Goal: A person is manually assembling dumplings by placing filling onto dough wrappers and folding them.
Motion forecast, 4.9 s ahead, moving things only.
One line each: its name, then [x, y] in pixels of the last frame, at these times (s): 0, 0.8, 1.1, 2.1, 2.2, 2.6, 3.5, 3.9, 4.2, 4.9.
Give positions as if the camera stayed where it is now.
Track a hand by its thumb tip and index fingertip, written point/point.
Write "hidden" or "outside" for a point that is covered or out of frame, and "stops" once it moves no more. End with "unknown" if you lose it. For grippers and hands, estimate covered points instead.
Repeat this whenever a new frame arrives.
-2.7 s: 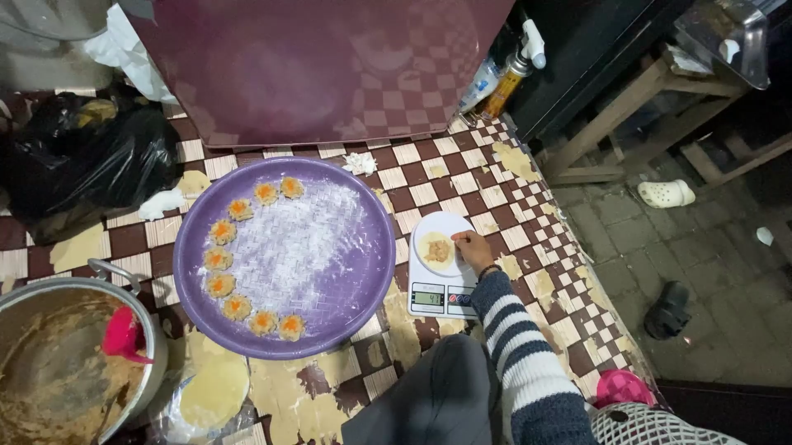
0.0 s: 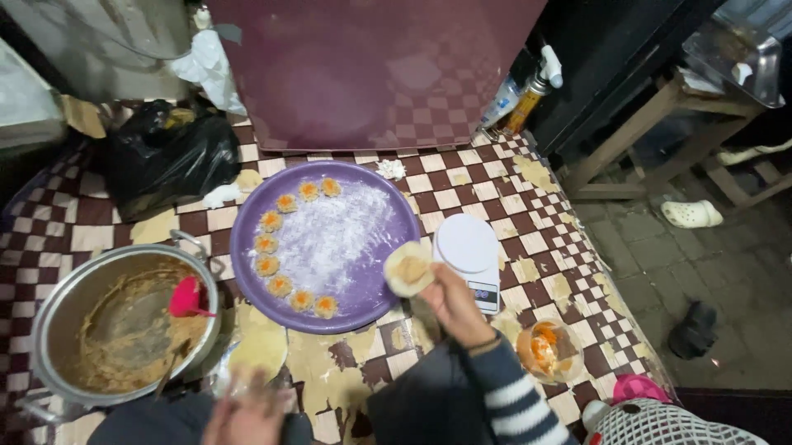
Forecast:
filled dumpling wrapper: [410, 268] [320, 381] [311, 387] [264, 376] [262, 382] [255, 376] [296, 379] [309, 374] [323, 365] [332, 362]
left hand: [230, 399]/[237, 365] [281, 360]/[322, 324] [272, 366]/[315, 326] [242, 366]/[254, 333] [220, 378]/[255, 332] [215, 375]/[250, 328] [239, 362]/[286, 306] [243, 363]/[288, 299] [251, 362]/[300, 300] [265, 352]/[319, 293]
right hand: [437, 270]/[423, 265] [360, 381]/[348, 345] [399, 357]/[425, 303] [446, 291]/[465, 257] [447, 291]/[465, 257] [447, 299]/[463, 263] [376, 374]/[368, 353] [368, 376]/[365, 354] [364, 378]/[363, 353] [364, 384]/[367, 370]

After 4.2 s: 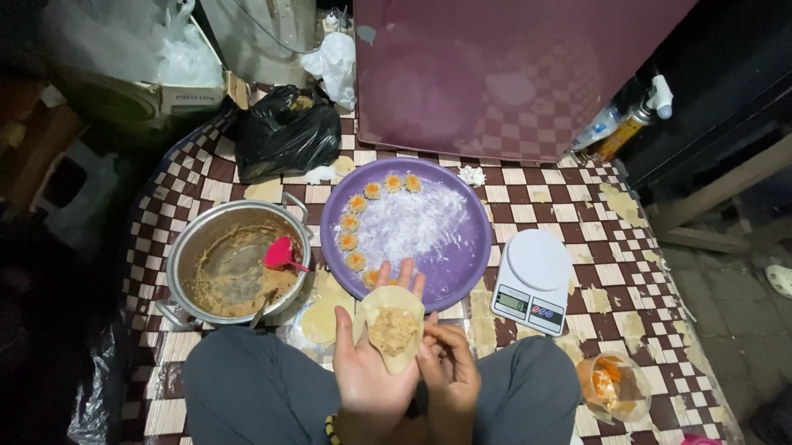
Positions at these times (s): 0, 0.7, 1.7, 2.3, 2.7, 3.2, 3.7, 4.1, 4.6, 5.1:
filled dumpling wrapper: [392, 328] [400, 327] [368, 317] [394, 330] [403, 337] [394, 342] [405, 343] [402, 342] [406, 345] [411, 344]
left hand: [340, 304]/[389, 263] [352, 300]/[404, 262] [326, 287]/[379, 256] [354, 289]/[414, 260] [371, 289]/[433, 273] [367, 291]/[427, 274] [375, 285]/[441, 276] [377, 282]/[441, 272] [380, 280]/[445, 274] [381, 276]/[449, 274]
right hand: [421, 353]/[424, 331] [422, 357]/[426, 346] [433, 346]/[433, 332] [411, 355]/[419, 346] [423, 357]/[428, 346] [418, 362]/[426, 354] [426, 358]/[429, 346] [425, 359]/[428, 352] [428, 354]/[437, 335] [434, 361]/[438, 356]

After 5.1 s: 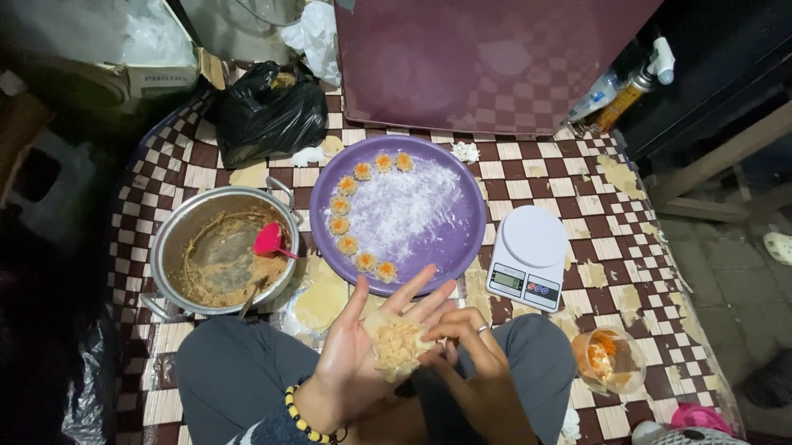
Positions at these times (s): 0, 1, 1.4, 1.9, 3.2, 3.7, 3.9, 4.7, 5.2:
filled dumpling wrapper: [397, 342] [397, 334] [398, 337] [401, 338] [404, 345] [399, 344] [402, 349] [410, 353] [409, 361]
left hand: [363, 274]/[435, 267] [362, 276]/[428, 257] [366, 276]/[433, 258] [378, 276]/[442, 264] [373, 272]/[443, 256] [367, 262]/[433, 239] [378, 264]/[444, 249] [395, 265]/[466, 264] [403, 269]/[471, 274]
right hand: [422, 359]/[426, 353] [420, 354]/[430, 337] [419, 352]/[423, 342] [422, 347]/[427, 335] [424, 351]/[430, 336] [430, 347]/[434, 334] [422, 351]/[426, 334] [431, 351]/[435, 340] [431, 345]/[429, 334]

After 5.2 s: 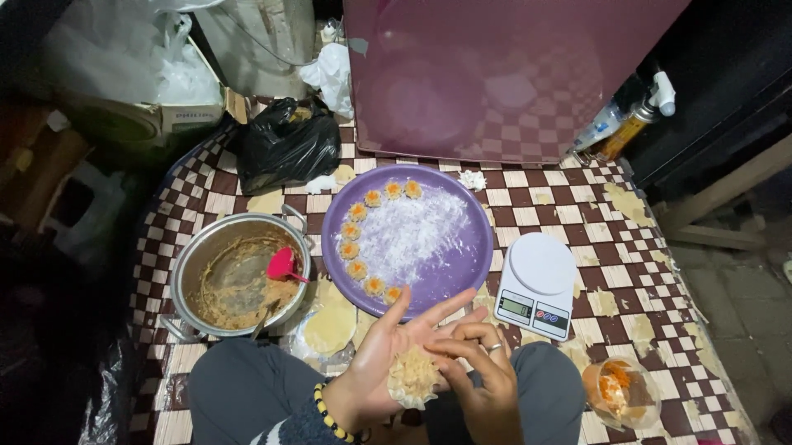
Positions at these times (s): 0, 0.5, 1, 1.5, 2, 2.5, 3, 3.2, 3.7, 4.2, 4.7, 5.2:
filled dumpling wrapper: [413, 376] [425, 359] [437, 344] [431, 345] [429, 359] [338, 346] [333, 347] [340, 349] [348, 351] [349, 350] [346, 355] [358, 356]
left hand: [409, 287]/[473, 293] [394, 276]/[453, 260] [406, 266]/[474, 256] [391, 269]/[461, 255] [390, 290]/[450, 276] [312, 305]/[359, 274] [315, 306]/[347, 277] [320, 310]/[354, 280] [331, 309]/[362, 281] [332, 309]/[362, 280] [331, 313]/[361, 285] [342, 314]/[373, 286]
right hand: [435, 361]/[434, 351] [389, 372]/[468, 302] [384, 362]/[502, 293] [381, 399]/[486, 282] [379, 398]/[463, 288] [543, 390]/[545, 360] [645, 381]/[652, 382] [644, 382]/[647, 381] [642, 393]/[643, 380] [630, 379]/[642, 376] [630, 373]/[639, 374] [649, 370]/[641, 369]

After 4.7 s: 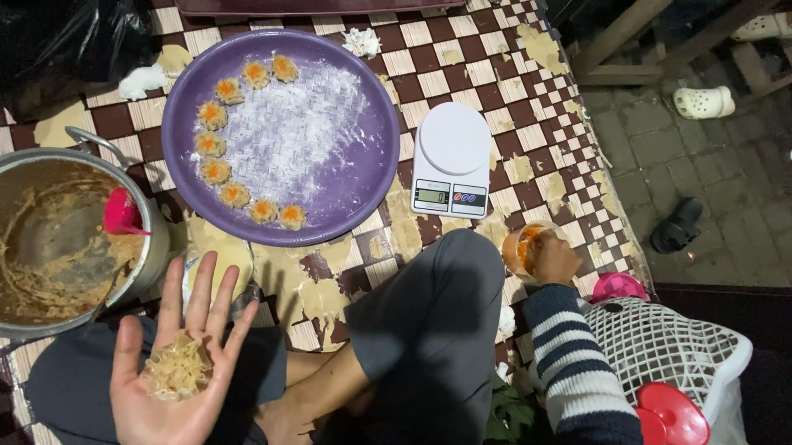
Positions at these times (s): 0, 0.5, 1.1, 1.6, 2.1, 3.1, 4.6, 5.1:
filled dumpling wrapper: [177, 368] [201, 359] [257, 348] [243, 361] [246, 364] [250, 368] [252, 360] [253, 355]
pinch of grated carrot: hidden hidden [294, 346] [244, 365] [245, 367] [249, 379] [256, 362] [256, 356]
left hand: [132, 319]/[177, 260] [159, 309]/[201, 255] [210, 297]/[249, 246] [199, 307]/[244, 255] [193, 308]/[241, 252] [198, 307]/[251, 247] [187, 299]/[260, 258] [199, 309]/[262, 269]
right hand: [533, 241]/[540, 240] [550, 240]/[543, 240] [316, 376]/[301, 346] [270, 399]/[245, 370] [264, 431]/[239, 385] [252, 427]/[245, 373] [203, 417]/[299, 271] [233, 421]/[277, 287]

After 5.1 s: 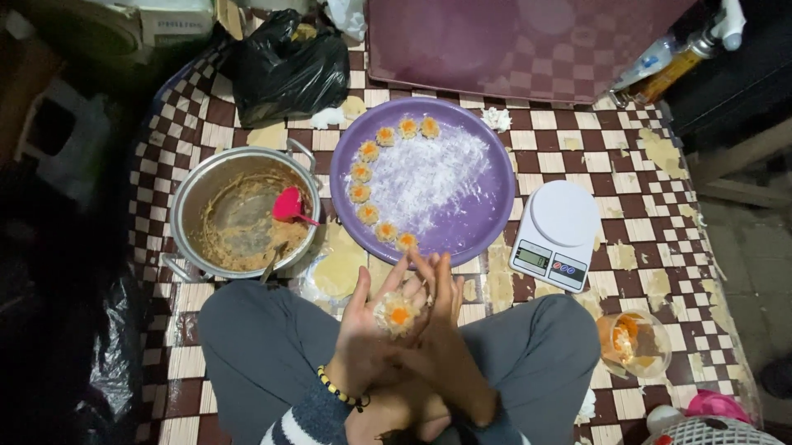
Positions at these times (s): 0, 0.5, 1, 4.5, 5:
filled dumpling wrapper: [396, 314] [402, 341] [446, 224] [431, 244] [431, 244]
pinch of grated carrot: [398, 315] [429, 258] [448, 222] [432, 243] [432, 243]
left hand: [364, 269]/[415, 252] [395, 312]/[416, 296] [374, 291]/[400, 281] unknown
right hand: [372, 358]/[432, 265] [402, 350]/[379, 324] [439, 235]/[437, 194] [546, 255]/[572, 236] [544, 252]/[572, 232]

